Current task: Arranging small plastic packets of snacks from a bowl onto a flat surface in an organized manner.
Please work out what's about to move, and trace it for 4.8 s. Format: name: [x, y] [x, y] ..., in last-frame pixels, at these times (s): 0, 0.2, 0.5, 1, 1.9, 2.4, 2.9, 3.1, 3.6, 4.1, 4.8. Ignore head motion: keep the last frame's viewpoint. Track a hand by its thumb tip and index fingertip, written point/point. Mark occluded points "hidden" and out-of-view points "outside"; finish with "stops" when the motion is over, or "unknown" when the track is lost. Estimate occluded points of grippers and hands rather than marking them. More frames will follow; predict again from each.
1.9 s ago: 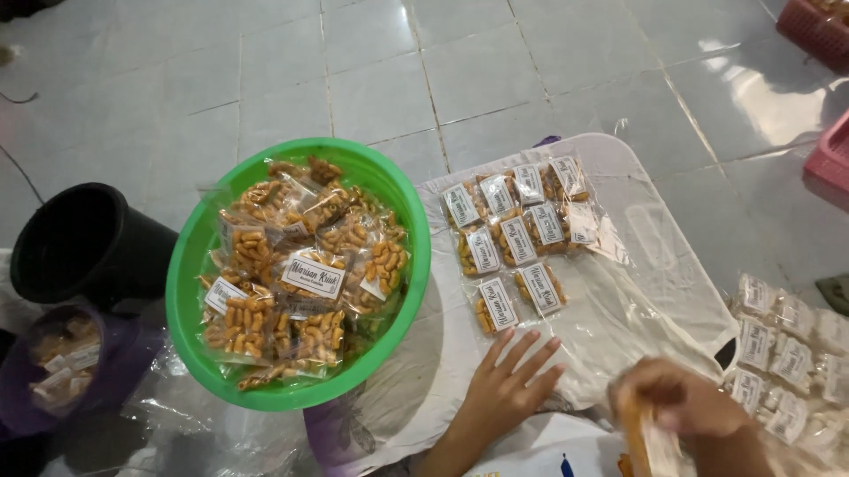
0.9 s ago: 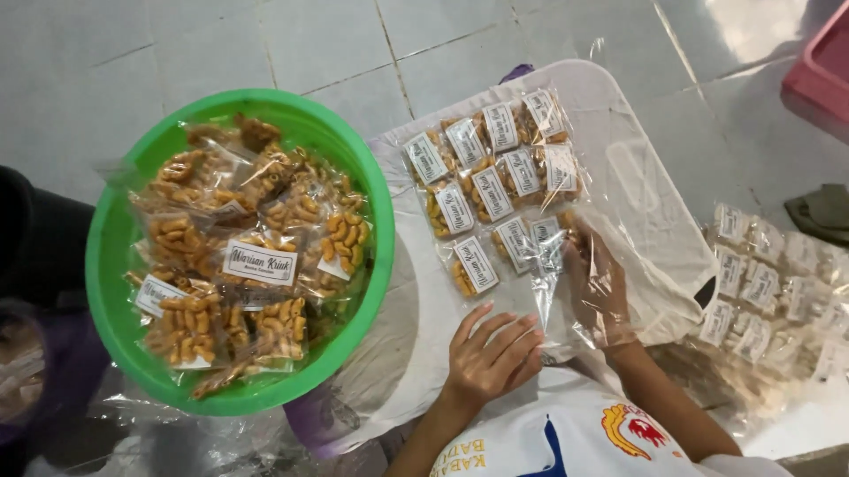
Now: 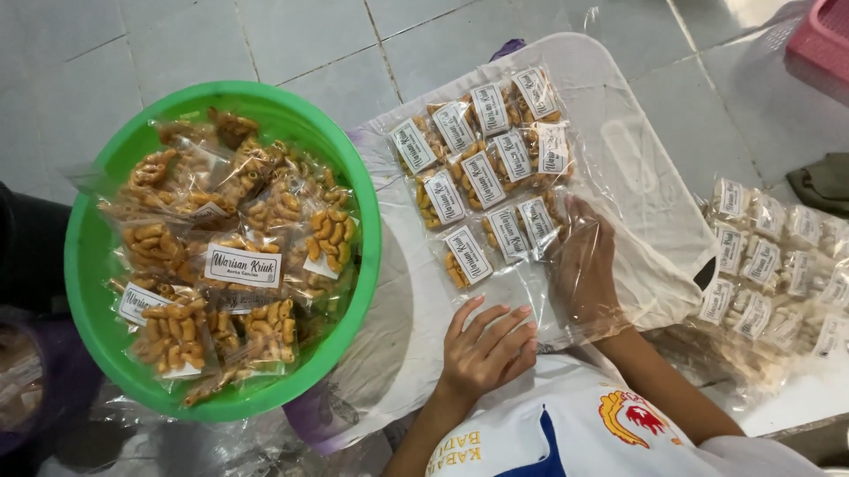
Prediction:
small labeled snack packet: [507, 233] [507, 233] [504, 232] [514, 254] [527, 292] [542, 283] [512, 245] [503, 240] [495, 240] [494, 247] [494, 247]
left hand: [531, 334]/[531, 326] [532, 337]/[532, 326] [532, 336]/[532, 326] [529, 336]/[530, 327] [525, 337]/[528, 326] [526, 337]/[528, 325] [525, 338]/[526, 328] [524, 337]/[526, 327] [526, 337]/[527, 327] [529, 344]/[525, 324] [514, 303]/[498, 266]
right hand: [544, 243]/[563, 204] [532, 249]/[540, 222] [523, 261]/[507, 231] [525, 285]/[517, 266] [532, 327]/[514, 254] [553, 304]/[536, 269] [530, 262]/[540, 250] [522, 258]/[523, 236] [514, 251]/[523, 232] [534, 266]/[553, 230] [523, 254]/[542, 207]

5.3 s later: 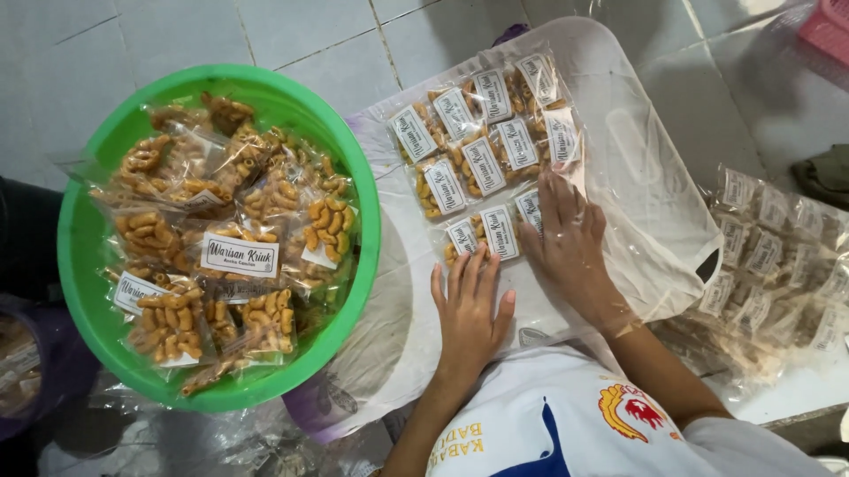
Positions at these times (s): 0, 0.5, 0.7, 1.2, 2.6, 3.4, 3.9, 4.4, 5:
small labeled snack packet: [240, 254] [240, 254] [252, 267] [315, 300] [594, 387] [563, 242] [581, 207] [579, 219] [580, 200]
left hand: [515, 292]/[500, 255] [311, 296]/[292, 252] [249, 295]/[238, 230] [331, 328]/[265, 289] [545, 308]/[541, 303] [548, 338]/[542, 332] [542, 344]/[542, 340] stops
right hand: [523, 225]/[541, 179] [593, 381]/[553, 358] [601, 391]/[557, 371] [661, 429]/[613, 387] [597, 363]/[579, 366] [567, 266]/[575, 244] [594, 244]/[581, 239] [574, 281]/[574, 274] [544, 262]/[536, 238]

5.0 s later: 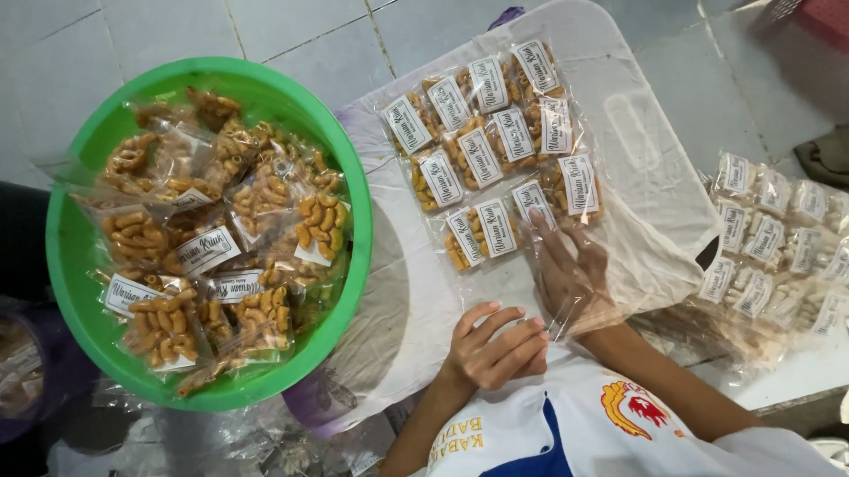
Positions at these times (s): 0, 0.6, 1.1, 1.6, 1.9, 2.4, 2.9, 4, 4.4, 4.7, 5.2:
small labeled snack packet: [533, 207] [521, 216] [535, 207] [541, 207] [541, 207] [533, 207] [525, 194] [513, 208] [515, 209] hidden hidden
small labeled snack packet: [495, 228] [479, 232] [493, 217] [500, 224] [500, 224] [497, 217] [486, 202] [476, 210] [486, 217] stops
small labeled snack packet: [577, 186] [577, 186] [577, 186] [577, 186] [577, 186] [565, 182] [551, 158] [541, 178] [547, 182] [548, 184] [559, 188]
large clear bag filled with snack packets: [496, 178] [493, 177] [493, 176] [497, 171] [497, 169] [494, 166] [488, 155] [482, 160] [489, 162] [493, 162] [496, 162]
left hand: [542, 339]/[543, 334] [543, 340]/[545, 335] [543, 347]/[545, 337] [479, 286]/[431, 258] [475, 296]/[449, 263] [469, 300]/[468, 273] [429, 274]/[442, 262] [436, 257]/[416, 269] [459, 245]/[449, 224] [518, 211]/[521, 187] [535, 201]/[537, 193]
right hand: [541, 251]/[532, 227] [515, 257]/[497, 229] [507, 263]/[491, 236] [643, 243]/[657, 232] [616, 236]/[619, 207] [633, 217]/[614, 214] [630, 205]/[610, 203] [581, 199]/[596, 203] [585, 205]/[601, 173] [603, 187]/[593, 181] [612, 177]/[589, 182]

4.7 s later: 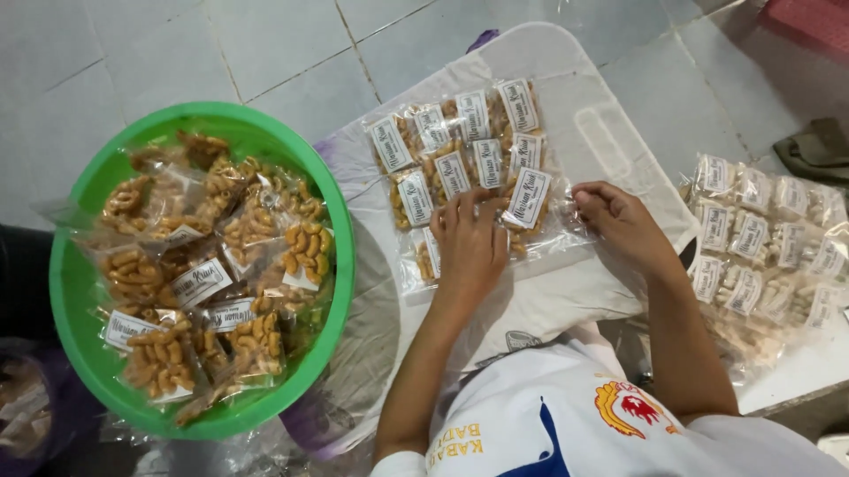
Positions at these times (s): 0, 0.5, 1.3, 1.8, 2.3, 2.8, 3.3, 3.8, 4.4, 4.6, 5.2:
small labeled snack packet: hidden hidden hidden hidden hidden hidden [495, 220] [503, 238] stops
small labeled snack packet: [527, 199] [538, 202] [545, 209] [544, 208] [544, 208] [549, 211] [549, 221] stops
left hand: [500, 227]/[501, 203] [515, 216]/[516, 208] [531, 221]/[537, 217] [521, 207]/[512, 205] [515, 213]/[518, 193] [532, 213]/[536, 206] [545, 242]/[545, 234] [450, 252]/[451, 236] [468, 238]/[467, 218] [469, 241]/[465, 219] [510, 228]/[492, 184]
right hand: [579, 199]/[570, 193] [586, 189]/[566, 195] [592, 184]/[569, 190] [594, 185]/[570, 191] [588, 188]/[570, 182] [584, 184]/[566, 181] [568, 206]/[566, 184] [565, 214]/[571, 188] [565, 212]/[571, 189] [564, 214]/[569, 190] [514, 191]/[505, 163]

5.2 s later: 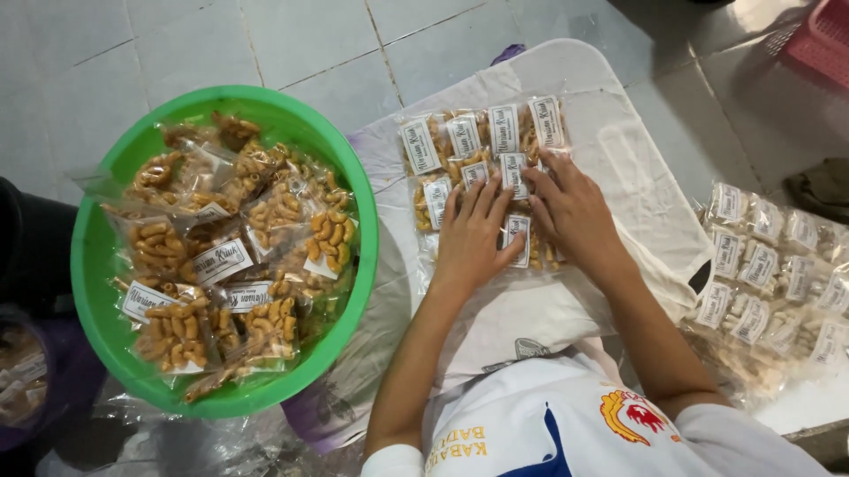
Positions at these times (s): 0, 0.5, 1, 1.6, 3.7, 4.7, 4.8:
large empty clear plastic bag: hidden hidden hidden hidden [509, 326] [599, 183] [602, 174]
left hand: [525, 234]/[511, 189] [439, 272]/[407, 253] [438, 281]/[414, 245] [283, 388]/[268, 363] [431, 426]/[441, 433] [424, 330]/[432, 318] [424, 326]/[432, 324]
right hand: [532, 198]/[525, 170] [605, 213]/[626, 206] [589, 230]/[607, 231] [673, 209]/[700, 180] [818, 315]/[632, 202] [817, 162]/outside [815, 149]/outside

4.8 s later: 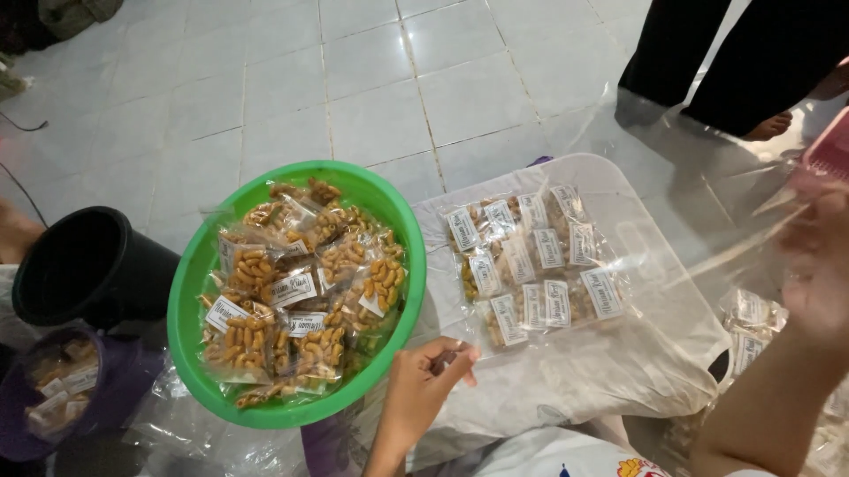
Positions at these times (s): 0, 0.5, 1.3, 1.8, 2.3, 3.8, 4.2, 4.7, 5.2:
large empty clear plastic bag: [624, 245] [577, 252] [521, 268] [522, 270] [531, 269] [539, 242] [552, 236] [563, 205] [539, 185]
small labeled snack packet: [381, 285] [381, 285] [381, 285] [365, 291] [419, 260] [659, 323] [691, 339] [589, 307] [574, 304]
left hand: [472, 355]/[477, 358] [490, 340]/[488, 322] [525, 384]/[520, 379] [525, 385]/[520, 377] [526, 384]/[521, 376] [525, 346]/[520, 344] [513, 296]/[509, 290] [546, 301]/[540, 293] [569, 322]/[550, 317]
right hand: [793, 244]/[807, 187] [655, 246]/[650, 228] [384, 299]/[356, 246] [382, 305]/[347, 287] [401, 251]/[389, 195] [688, 337]/[711, 321] [743, 386]/[757, 351] [591, 352]/[598, 343] [576, 355]/[566, 342]

